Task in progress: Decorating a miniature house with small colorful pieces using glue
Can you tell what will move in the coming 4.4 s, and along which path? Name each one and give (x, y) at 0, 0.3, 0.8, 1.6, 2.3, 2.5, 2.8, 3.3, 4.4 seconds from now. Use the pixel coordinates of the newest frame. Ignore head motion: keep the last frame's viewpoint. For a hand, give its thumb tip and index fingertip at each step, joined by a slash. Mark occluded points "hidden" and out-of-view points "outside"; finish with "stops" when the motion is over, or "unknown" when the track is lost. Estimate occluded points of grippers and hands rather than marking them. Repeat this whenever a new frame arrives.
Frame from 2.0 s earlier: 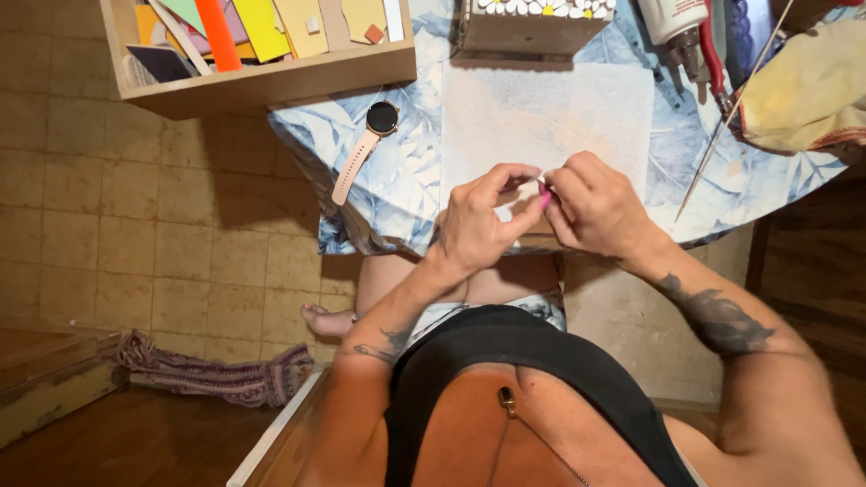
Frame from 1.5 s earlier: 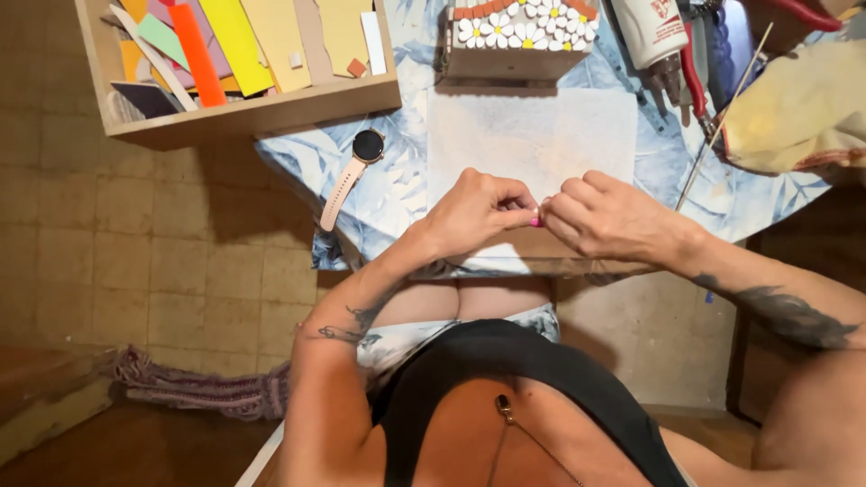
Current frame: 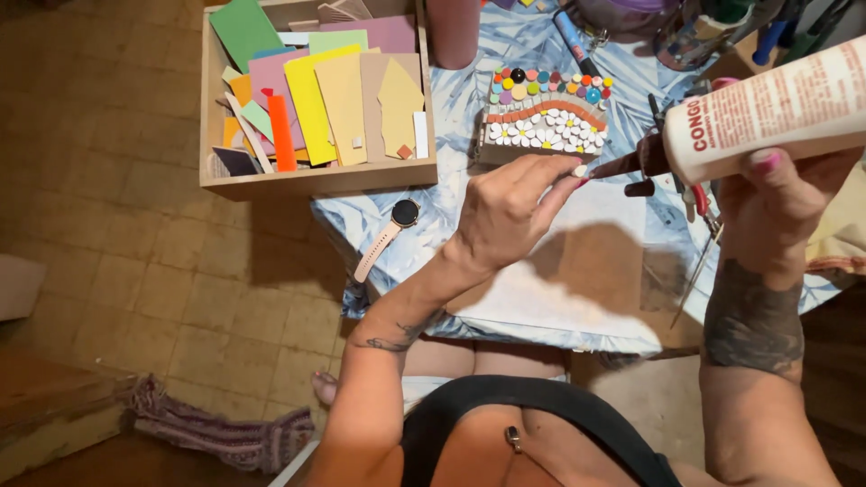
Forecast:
small white petal-shaped tile: (579, 170) (579, 173) (582, 174) (580, 177) (546, 167) (544, 164) (545, 165) (563, 127) (552, 112)
white glue bottle with red lettering: (769, 114) (761, 117) (756, 131) (751, 95) (644, 102) stops
left hand: (576, 177)/(577, 160) (580, 180)/(575, 163) (583, 183)/(577, 170) (582, 188)/(577, 174) (540, 161)/(562, 165) (539, 157)/(559, 166) (541, 159)/(555, 177) (535, 215)/(532, 188) (517, 214)/(515, 197)
right hand: (758, 155)/(826, 81) (741, 157)/(830, 85) (728, 173)/(831, 92) (682, 129)/(721, 79) (555, 181)/(568, 154) (551, 170)/(560, 158) (545, 167)/(554, 156) (562, 134)/(575, 116) (555, 121)/(562, 108)

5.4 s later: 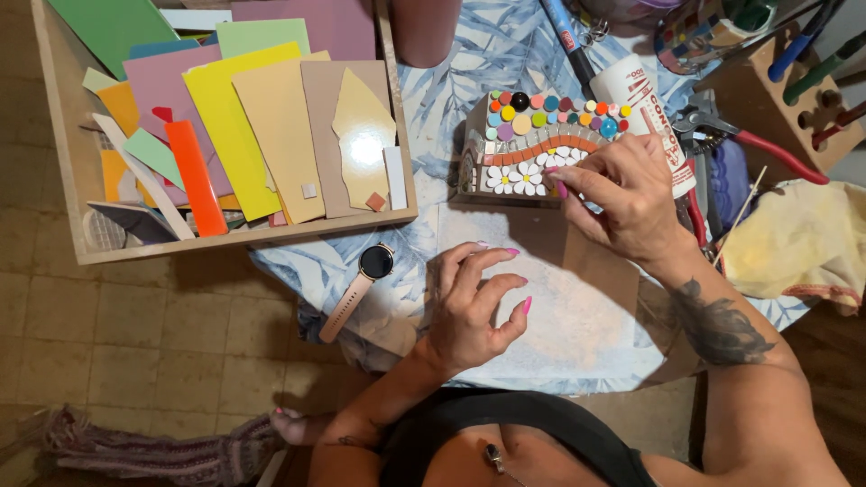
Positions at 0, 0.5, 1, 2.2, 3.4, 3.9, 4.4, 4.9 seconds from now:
small white petal-shaped tile: (551, 173) (552, 167) (552, 167) (544, 169) (554, 171) (569, 165) (615, 126) (557, 157)
right hand: (565, 180)/(558, 177) (567, 175)/(564, 170) (566, 174)/(563, 169) (558, 177)/(550, 170) (563, 178)/(562, 170) (575, 170)/(577, 164) (619, 132)/(626, 120) (566, 168)/(569, 150)

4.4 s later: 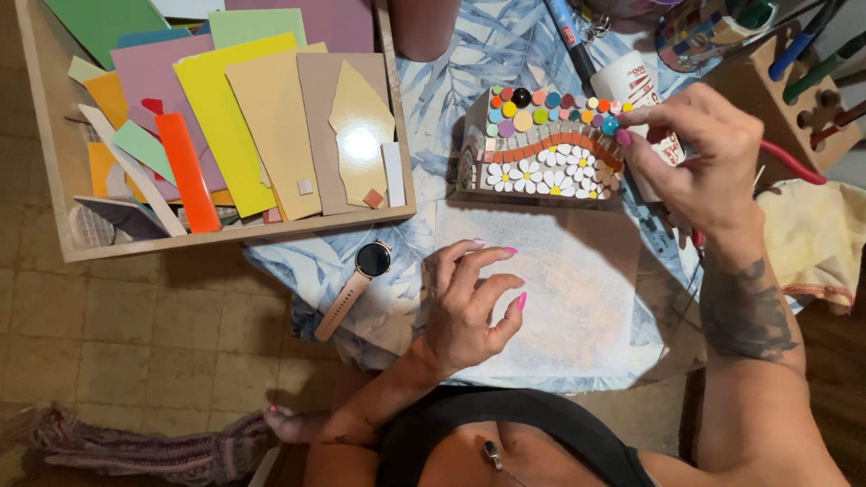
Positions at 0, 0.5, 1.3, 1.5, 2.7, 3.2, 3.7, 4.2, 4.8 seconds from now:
small white petal-shaped tile: (618, 123) (559, 153) (556, 155) (555, 155) (555, 316) (560, 340) (560, 367) (558, 365) hidden
left hand: (513, 297)/(516, 284) (512, 295)/(515, 282) (512, 293)/(514, 278) (512, 294)/(515, 279) (536, 348)/(543, 299) (549, 388)/(557, 327) (557, 389)/(566, 367) (554, 382)/(562, 368) (527, 382)/(522, 347)
right hand: (622, 129)/(629, 117) (568, 165)/(571, 147) (561, 166)/(564, 149) (563, 161)/(565, 150) (564, 329)/(574, 318) (558, 343)/(572, 354) (568, 356)/(553, 373) (571, 354)/(554, 374) (572, 329)/(583, 335)

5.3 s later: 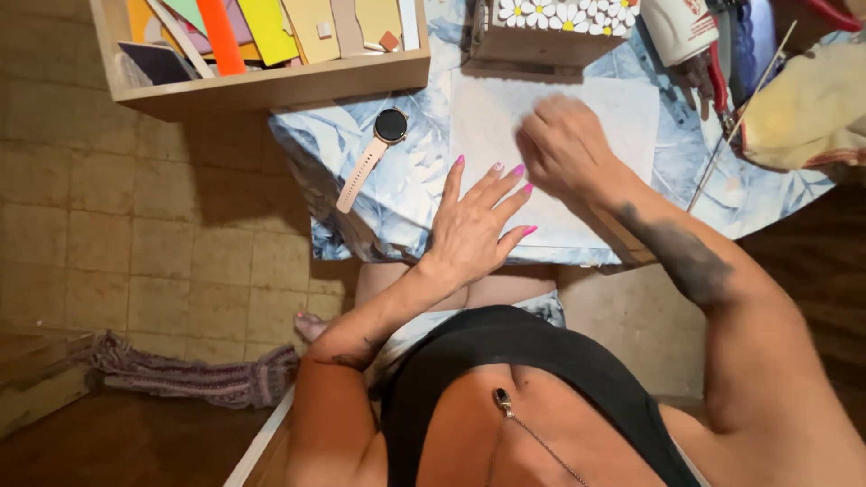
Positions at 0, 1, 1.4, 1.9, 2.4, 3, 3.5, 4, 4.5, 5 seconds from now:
small white petal-shaped tile: hidden (577, 201) (548, 187) (544, 189) hidden hidden (549, 194) (542, 192) stops
left hand: (529, 226)/(531, 190) (546, 213)/(547, 174) (546, 205)/(549, 183) (538, 201)/(544, 180) (530, 231)/(530, 199) (520, 242)/(521, 203) (553, 213)/(551, 178) (540, 206)/(546, 185) (526, 235)/(521, 202) (522, 236)/(521, 202)
right hand: (522, 134)/(536, 140) (584, 191)/(577, 209) (553, 179)/(549, 213) (555, 181)/(548, 217) (581, 199)/(593, 201) (513, 160)/(524, 165) (550, 186)/(546, 215) (550, 182)/(554, 220) (535, 184)/(548, 189) (578, 215)/(582, 213)

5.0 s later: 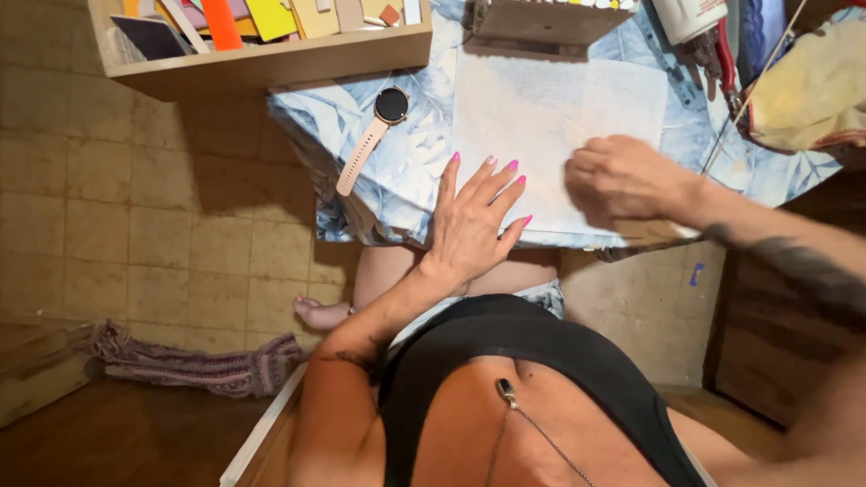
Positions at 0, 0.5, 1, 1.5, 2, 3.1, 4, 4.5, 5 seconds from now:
left hand: (527, 219)/(525, 183) (543, 184)/(542, 160) (544, 181)/(550, 164) (526, 218)/(523, 185) (550, 195)/(541, 150) (525, 207)/(523, 180) (529, 194)/(526, 160) (531, 180)/(536, 159) (521, 194)/(517, 166)
right hand: (583, 197)/(587, 195) (548, 163)/(550, 190) (546, 159)/(556, 184) (500, 89)/(515, 100) (558, 153)/(561, 176) (522, 111)/(536, 119) (556, 170)/(568, 172) (539, 163)/(553, 181) (513, 115)/(539, 118)

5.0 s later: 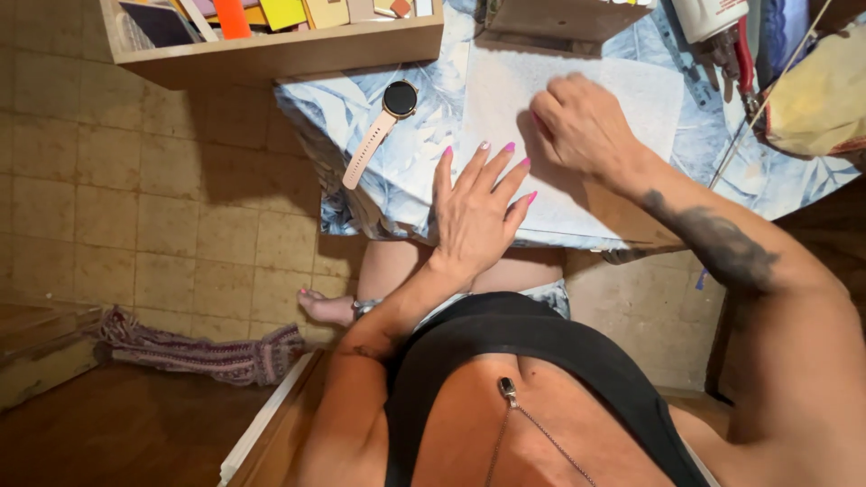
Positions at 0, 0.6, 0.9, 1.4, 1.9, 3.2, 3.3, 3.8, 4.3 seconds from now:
small white petal-shaped tile: (543, 161) (540, 157) (538, 154) (540, 166) (547, 170) hidden hidden (570, 181) (565, 179)
left hand: (529, 194)/(526, 165) (531, 187)/(527, 151) (538, 178)/(534, 145) (536, 180)/(543, 153) (540, 191)/(543, 152) (536, 218)/(528, 176) (537, 220)/(531, 177) (564, 204)/(575, 166) (562, 196)/(571, 167)
right hand: (524, 113)/(550, 117) (593, 166)/(597, 165) (539, 157)/(535, 175) (546, 163)/(550, 201) (550, 160)/(551, 177) (537, 156)/(546, 152) (583, 200)/(589, 197) (576, 174)/(574, 200) (572, 171)/(567, 197)

